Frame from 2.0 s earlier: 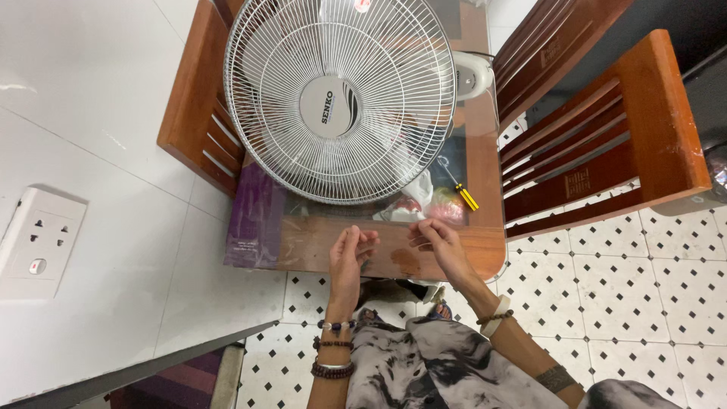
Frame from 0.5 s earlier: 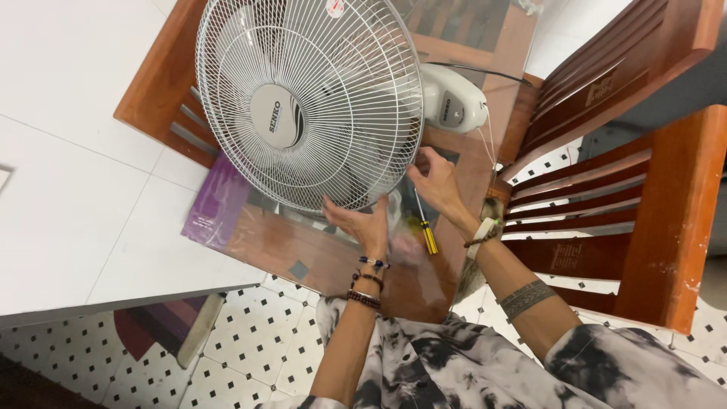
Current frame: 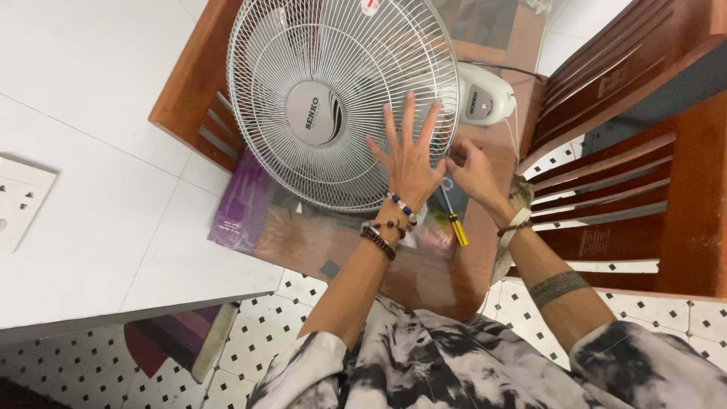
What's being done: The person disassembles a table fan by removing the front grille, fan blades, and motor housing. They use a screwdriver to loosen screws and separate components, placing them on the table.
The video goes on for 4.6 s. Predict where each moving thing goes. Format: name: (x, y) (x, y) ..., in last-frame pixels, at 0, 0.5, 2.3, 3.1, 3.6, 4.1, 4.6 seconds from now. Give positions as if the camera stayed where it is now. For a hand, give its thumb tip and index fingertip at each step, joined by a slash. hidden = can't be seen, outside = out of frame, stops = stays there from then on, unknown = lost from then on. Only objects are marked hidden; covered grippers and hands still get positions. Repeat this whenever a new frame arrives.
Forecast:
front wire grille with Senko badge: (332, 102) (324, 98) (307, 67) (318, 87) (323, 94) (329, 95) (330, 100)
grey grille retaining ring: (343, 95) (338, 90) (325, 57) (334, 77) (337, 87) (341, 91) (343, 95)
fan body with rear grille and grey blades: (358, 102) (345, 102) (335, 52) (341, 83) (348, 95) (355, 95) (357, 97)
left hand: (442, 164)/(438, 103) (425, 168)/(427, 109) (410, 158)/(407, 111) (428, 161)/(419, 107) (427, 163)/(418, 112) (436, 166)/(427, 114) (435, 171)/(429, 117)
right hand: (447, 160)/(449, 147) (441, 155)/(444, 143) (502, 155)/(499, 152) (441, 148)/(438, 120) (436, 160)/(436, 138) (439, 165)/(434, 150) (442, 167)/(434, 148)

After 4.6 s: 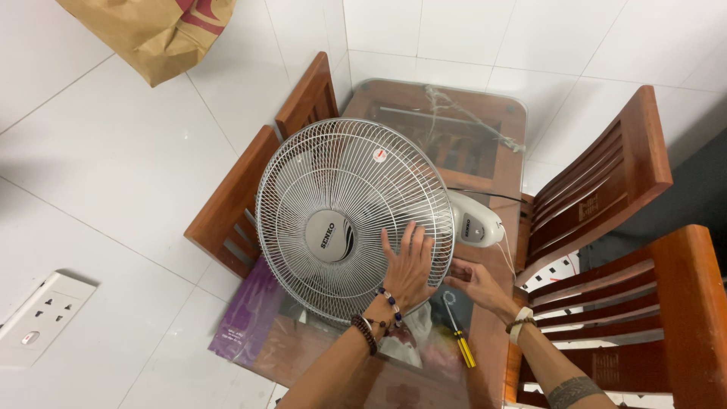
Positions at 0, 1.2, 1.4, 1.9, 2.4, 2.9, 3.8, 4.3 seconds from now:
front wire grille with Senko badge: (346, 225) (345, 222) (343, 224) (344, 229) (348, 225) (357, 236) (466, 303) (532, 220)
grey grille retaining ring: (357, 220) (355, 216) (353, 225) (368, 233) stops
left hand: (438, 284)/(429, 238) (435, 287)/(425, 237) (433, 294)/(419, 243) (434, 296)/(418, 245) (436, 294)/(419, 244) (264, 296)/(247, 296) (314, 274)/(327, 263) (387, 228)/(380, 201)
right hand: (445, 280)/(437, 262) (446, 273)/(443, 258) (446, 272)/(445, 260) (470, 252)/(459, 249) (453, 220)/(446, 227) (470, 218)/(461, 227) (585, 365)/(564, 349) (604, 323)/(587, 307)

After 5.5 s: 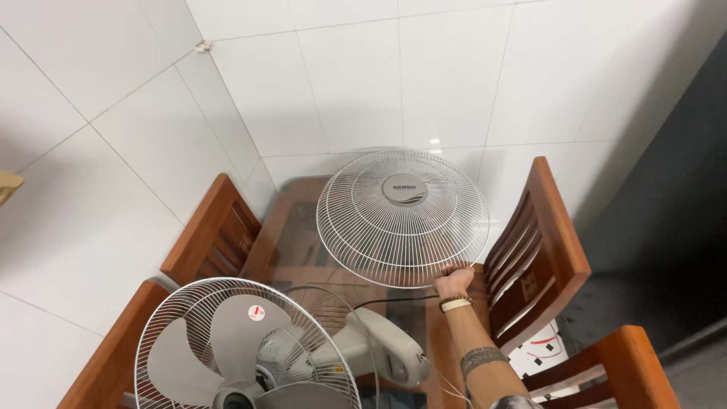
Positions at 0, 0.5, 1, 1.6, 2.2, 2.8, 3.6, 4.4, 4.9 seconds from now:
front wire grille with Senko badge: (403, 211) (390, 221) (399, 221) (391, 213) stops
grey grille retaining ring: (284, 373) (284, 373) (284, 373) (284, 373) (285, 378) (264, 274) (396, 200) (387, 221) (387, 221)
right hand: (470, 266)/(457, 268) (445, 261)/(434, 261) (436, 254)/(436, 269) (404, 375)/(408, 367) outside/(362, 405) (379, 385)/(387, 339) (454, 256)/(455, 250) (430, 306)/(429, 297) (295, 377)/(292, 357)

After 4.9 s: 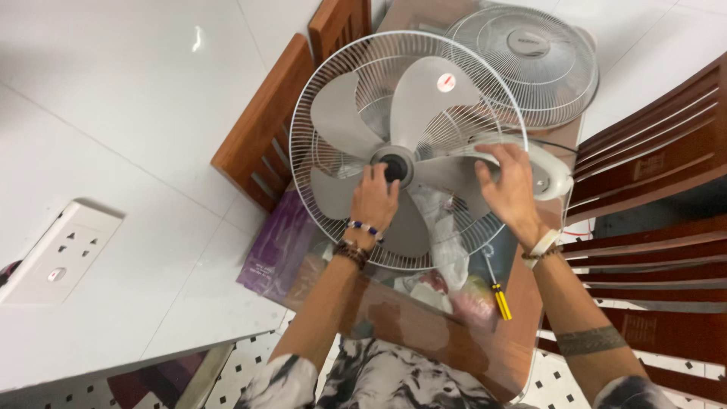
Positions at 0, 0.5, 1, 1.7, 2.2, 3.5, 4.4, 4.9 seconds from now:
left hand: (398, 180)/(384, 165) (410, 176)/(384, 168) (411, 171)/(389, 174) (410, 167)/(391, 178) (377, 191)/(365, 161) (387, 200)/(392, 143) (383, 183)/(396, 143) (388, 186)/(392, 141)
right hand: (480, 163)/(481, 146) (456, 166)/(453, 158) (453, 166)/(456, 162) (454, 163)/(452, 162) (452, 162)/(457, 152) (393, 164)/(400, 180) (390, 165)/(409, 174) (392, 159)/(407, 169)

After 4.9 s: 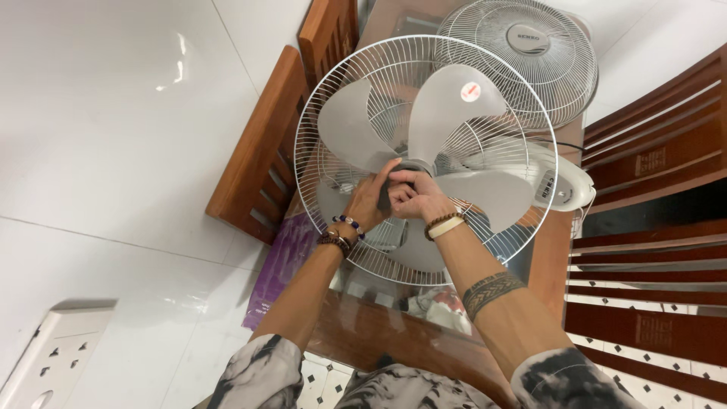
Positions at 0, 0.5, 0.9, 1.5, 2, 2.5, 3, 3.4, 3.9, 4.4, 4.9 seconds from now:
fan body with rear grille and grey blades: (423, 164) (447, 204) (458, 227) (457, 228) (453, 231) (459, 231) (480, 252) (472, 247) (469, 253) (476, 245) (481, 246)
black blade locking knob: (406, 178) (441, 224) (461, 251) (462, 252) (456, 255) (468, 257) (489, 277) (482, 269) (478, 277) (482, 271) (488, 272)
left hand: (394, 206)/(395, 160) (443, 247)/(422, 206) (449, 282)/(450, 229) (451, 287)/(449, 230) (448, 289)/(445, 233) (458, 293)/(437, 242) (466, 331)/(463, 285) (469, 261)/(454, 250) (477, 262)/(448, 259) (486, 254)/(453, 253) (496, 254)/(461, 254)
right hand: (394, 175)/(412, 184) (444, 215)/(431, 232) (456, 245)/(460, 262) (453, 252)/(476, 273) (453, 271)/(451, 273) (457, 260)/(484, 264) (494, 272)/(508, 280) (482, 260)/(495, 275) (477, 269)/(483, 282) (480, 266)/(482, 282) (490, 267)/(490, 276)

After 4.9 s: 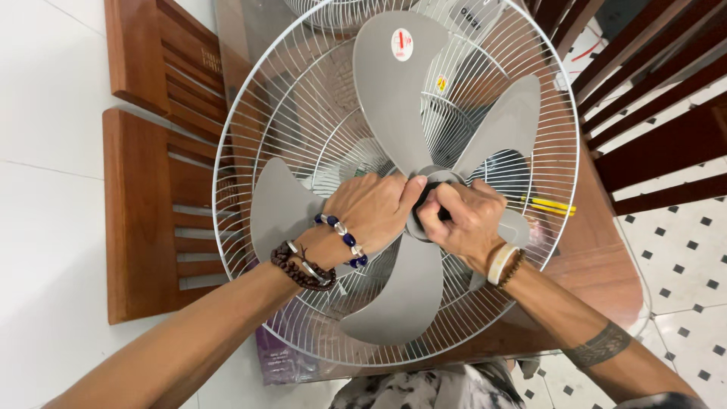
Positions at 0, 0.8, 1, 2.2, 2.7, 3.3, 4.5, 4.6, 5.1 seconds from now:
fan body with rear grille and grey blades: (403, 182) (387, 183) (382, 180) (366, 196) (364, 203) (362, 194) (368, 203) stops
black blade locking knob: (436, 202) (421, 208) (418, 199) (394, 212) (388, 225) stops
left hand: (419, 180)/(393, 205) (405, 189)/(383, 206) (405, 184)/(386, 212) (373, 213)/(370, 222) (366, 228)/(366, 233) stops
right hand: (433, 195)/(440, 206) (411, 212)/(435, 211) (415, 205)/(427, 207) (400, 235)/(412, 212) (397, 236)/(410, 192) (387, 233)/(402, 209) (395, 241)/(416, 205) (395, 254)/(405, 204) (387, 244)/(401, 200)

